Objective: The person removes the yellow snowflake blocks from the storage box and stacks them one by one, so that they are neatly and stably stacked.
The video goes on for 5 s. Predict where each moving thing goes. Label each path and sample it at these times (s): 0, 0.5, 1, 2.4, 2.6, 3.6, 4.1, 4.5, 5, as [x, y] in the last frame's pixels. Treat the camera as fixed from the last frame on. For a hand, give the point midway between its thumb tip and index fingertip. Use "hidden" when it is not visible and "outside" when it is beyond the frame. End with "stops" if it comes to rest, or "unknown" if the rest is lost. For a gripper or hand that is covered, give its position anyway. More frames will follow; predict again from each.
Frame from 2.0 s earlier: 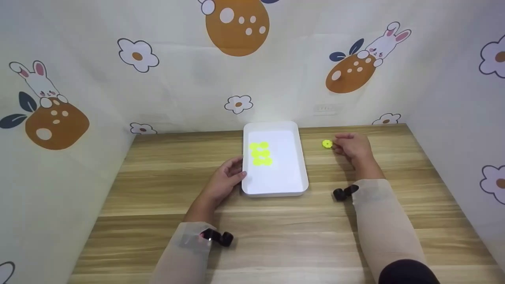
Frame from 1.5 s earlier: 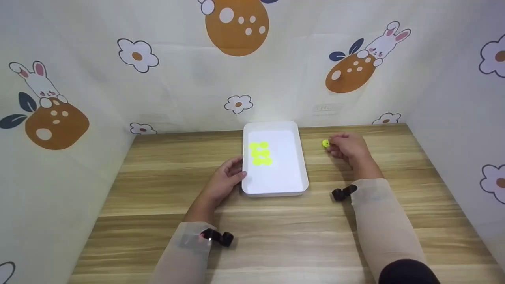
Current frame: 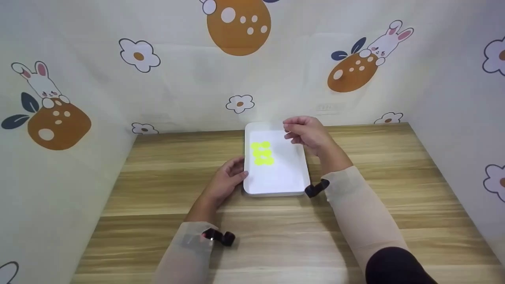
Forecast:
yellow snowflake block: [266, 145] [266, 145] [266, 145] [267, 142] [266, 141] [267, 120] [297, 119] [317, 123] [327, 129]
right hand: [280, 127] [262, 129] [261, 137] [262, 144] [262, 143] [266, 119] [296, 119] [316, 122] [327, 128]

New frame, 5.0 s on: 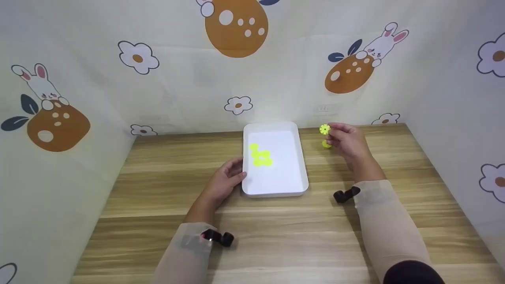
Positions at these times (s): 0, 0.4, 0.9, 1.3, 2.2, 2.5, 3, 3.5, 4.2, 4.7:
yellow snowflake block: [324, 129] [328, 134] [329, 140] stops
right hand: [325, 129] [328, 135] [330, 141] [330, 143] [330, 143] [327, 136] [304, 130] [279, 122] [261, 133] [260, 147]

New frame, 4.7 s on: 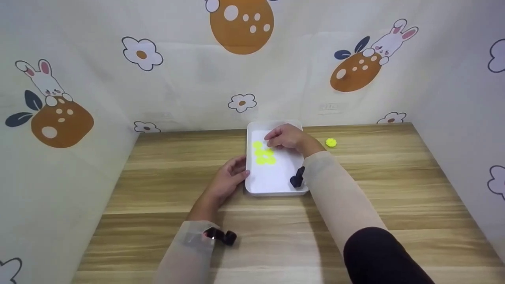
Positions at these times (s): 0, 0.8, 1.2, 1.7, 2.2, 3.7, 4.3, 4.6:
yellow snowflake block: [269, 153] [268, 152] [268, 150] [270, 148] [269, 147] [279, 125] [310, 127] [320, 128]
right hand: [264, 146] [266, 152] [267, 151] [267, 150] [267, 151] [277, 124] [309, 126] [318, 126]

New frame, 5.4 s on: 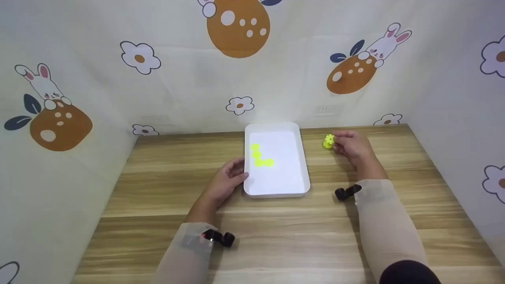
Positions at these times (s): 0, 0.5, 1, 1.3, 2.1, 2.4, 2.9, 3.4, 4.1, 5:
right hand: [329, 139] [330, 142] [332, 142] [328, 136] [277, 141] [265, 142] [262, 150] [265, 158] [267, 162] [264, 152]

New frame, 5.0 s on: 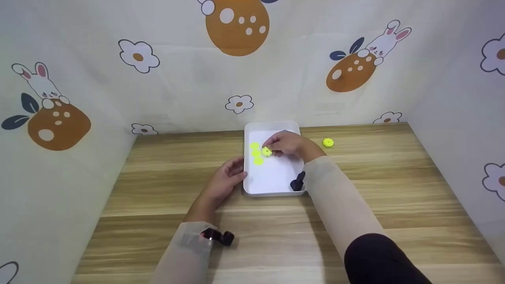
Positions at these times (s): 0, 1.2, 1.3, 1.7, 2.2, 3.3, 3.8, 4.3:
yellow snowflake block: [267, 151] [302, 131] [309, 130] [321, 132] [329, 137] [328, 141] stops
right hand: [263, 151] [300, 129] [308, 129] [321, 130] [330, 137] [331, 140] stops

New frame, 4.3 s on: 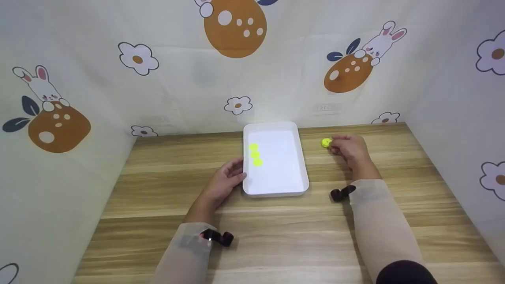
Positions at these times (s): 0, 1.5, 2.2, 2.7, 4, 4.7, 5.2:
yellow snowflake block: [253, 147] [253, 147] [253, 147] [253, 147] [255, 146] [255, 143] [256, 133]
right hand: [329, 142] [273, 131] [253, 130] [251, 138] [253, 148] [253, 143] [253, 132]

